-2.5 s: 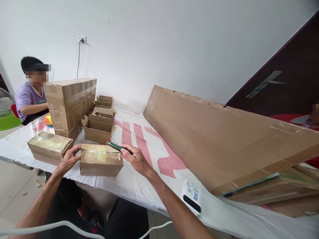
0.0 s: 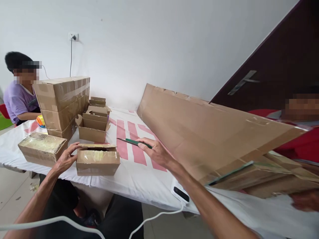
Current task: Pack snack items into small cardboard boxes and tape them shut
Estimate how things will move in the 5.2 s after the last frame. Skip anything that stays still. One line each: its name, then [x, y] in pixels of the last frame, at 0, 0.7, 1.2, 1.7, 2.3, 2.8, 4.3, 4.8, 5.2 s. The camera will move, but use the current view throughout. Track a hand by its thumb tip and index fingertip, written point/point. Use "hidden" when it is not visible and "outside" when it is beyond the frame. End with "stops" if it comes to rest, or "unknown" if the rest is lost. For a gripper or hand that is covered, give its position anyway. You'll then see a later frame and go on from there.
green utility knife: [136, 143] [154, 170] stops
red and clear rice cracker packet: hidden [99, 155] [99, 155] [99, 155] [97, 157] [94, 155] [107, 130] [101, 126] [100, 120]
left hand: [82, 154]/[83, 148] [83, 168]/[84, 141] [90, 160]/[86, 143] [75, 150]/[76, 139] [87, 164]/[81, 148] [87, 164]/[81, 147] [92, 143]/[90, 128] [95, 136]/[94, 129] [94, 133]/[93, 123]
right hand: [137, 146]/[132, 145] [118, 157]/[117, 150] [110, 156]/[114, 148] [120, 153]/[122, 149] [106, 161]/[108, 158] [105, 153]/[105, 156] [115, 133]/[114, 126] [111, 132]/[110, 128] [107, 124]/[106, 124]

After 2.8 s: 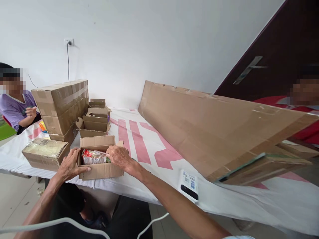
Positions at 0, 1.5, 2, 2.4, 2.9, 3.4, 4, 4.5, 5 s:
small brown cardboard box: [101, 159] [101, 166] [101, 166] [101, 166] [101, 166] [101, 166] [101, 166] [100, 159] [94, 160]
red and clear rice cracker packet: [96, 157] [106, 132] [100, 128] [99, 122] [97, 122] [96, 117] [99, 108] [75, 99] [95, 114]
left hand: [89, 167]/[83, 150] [92, 146]/[89, 131] [94, 139]/[94, 132] [94, 135]/[92, 126] [92, 133]/[90, 128] [91, 130]/[89, 123] [94, 120]/[92, 111] [75, 112]/[70, 110] [88, 122]/[85, 117]
right hand: [107, 155]/[107, 158] [114, 134]/[113, 127] [110, 133]/[109, 129] [106, 126]/[106, 126] [104, 125]/[104, 124] [105, 121]/[105, 121] [107, 111]/[106, 111] [115, 147]/[113, 140] [118, 152]/[113, 148]

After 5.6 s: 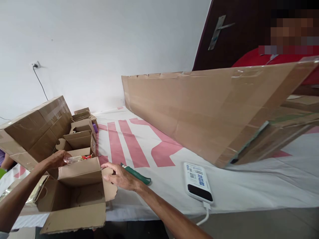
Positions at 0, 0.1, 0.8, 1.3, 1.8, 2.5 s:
green utility knife: [137, 175] [137, 175] [137, 175] [127, 169] stops
red and clear rice cracker packet: [78, 159] [79, 159] [81, 154] [82, 155] [81, 152] [83, 139]
open small cardboard box: [77, 144] [77, 144] [77, 144] [77, 144] [79, 138] [80, 127]
left hand: [67, 165]/[67, 165] [68, 166]/[66, 167] [73, 158]/[72, 153] [78, 158]/[87, 153] [83, 156]/[90, 149] [82, 140]/[89, 134]
right hand: [104, 179]/[99, 170] [104, 179]/[99, 170] [106, 167]/[102, 164] [128, 176]/[126, 168] [132, 177]/[129, 168] [134, 177]/[129, 169]

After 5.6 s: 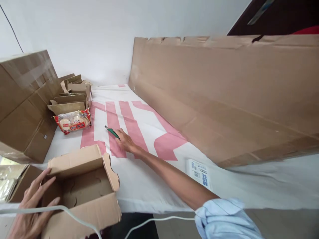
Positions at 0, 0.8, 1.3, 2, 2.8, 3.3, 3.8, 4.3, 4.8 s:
small brown cardboard box: [80, 191] [81, 214] [81, 200] [79, 176] [116, 132] [116, 133] [114, 137] [113, 133] [123, 133]
green utility knife: [114, 133] [119, 154] [119, 154] [120, 147] [144, 163] [144, 163] [145, 164] [147, 167] [147, 167]
left hand: [55, 196]/[56, 178] outside/[42, 200] [62, 229]/[53, 207] [58, 204]/[55, 197] [102, 138]/[100, 133] [104, 140]/[101, 129] [106, 170]/[106, 161] [103, 190]/[105, 181] [98, 182]/[99, 174]
right hand: [117, 138]/[111, 131] [117, 203]/[110, 172] [110, 205]/[112, 181] [126, 154]/[126, 153] [148, 169]/[149, 167] [147, 169]/[149, 167] [149, 171]/[149, 167] [118, 139]/[113, 128] [138, 139]/[131, 135]

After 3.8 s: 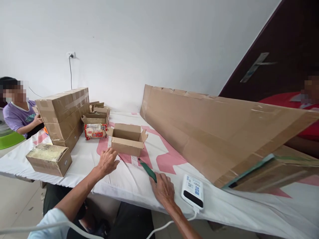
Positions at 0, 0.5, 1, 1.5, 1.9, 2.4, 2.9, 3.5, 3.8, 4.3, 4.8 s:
small brown cardboard box: [127, 140] [126, 139] [133, 140] [124, 142] [119, 136] [120, 136] [123, 137] [126, 137] stops
green utility knife: [149, 171] [150, 170] [150, 170] [150, 170] [150, 170] [150, 170] [150, 170] [149, 170] [148, 170] [148, 170] [135, 163]
taped small cardboard box with printed flap: [49, 160] [49, 160] [49, 160] [49, 160] [49, 160] [49, 160] [49, 160] [55, 162] [61, 164] [68, 164] [97, 167]
left hand: [118, 162]/[119, 156] [112, 178]/[115, 173] [110, 172]/[111, 167] [117, 151]/[120, 139] [104, 142]/[106, 141] [105, 142]/[106, 139] [102, 168]/[105, 161] [54, 157]/[53, 153] [66, 162]/[65, 158] [51, 158]/[51, 155] [77, 166]/[77, 162]
right hand: [152, 178]/[154, 176] [129, 144]/[126, 136] [144, 147]/[139, 144] [128, 145]/[124, 145] [104, 143]/[102, 142] [106, 142]/[106, 140] unknown

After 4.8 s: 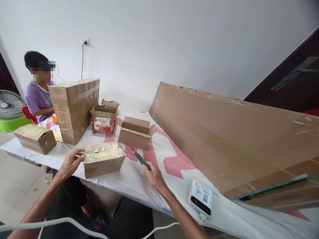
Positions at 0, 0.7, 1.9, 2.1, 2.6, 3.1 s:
green utility knife: [142, 161] [128, 156] [130, 161] [134, 159] [105, 157] [98, 156]
taped small cardboard box with printed flap: [104, 159] [106, 160] [106, 163] [105, 167] stops
left hand: [85, 156]/[85, 153] [87, 155]/[85, 154] [90, 161]/[93, 154] [88, 165]/[92, 158] [87, 168]/[92, 159] [87, 168]/[92, 160]
right hand: [142, 165]/[142, 166] [129, 161]/[125, 162] [130, 165]/[126, 166] [136, 163]/[133, 167] [109, 158]/[103, 157] [102, 157]/[102, 159]

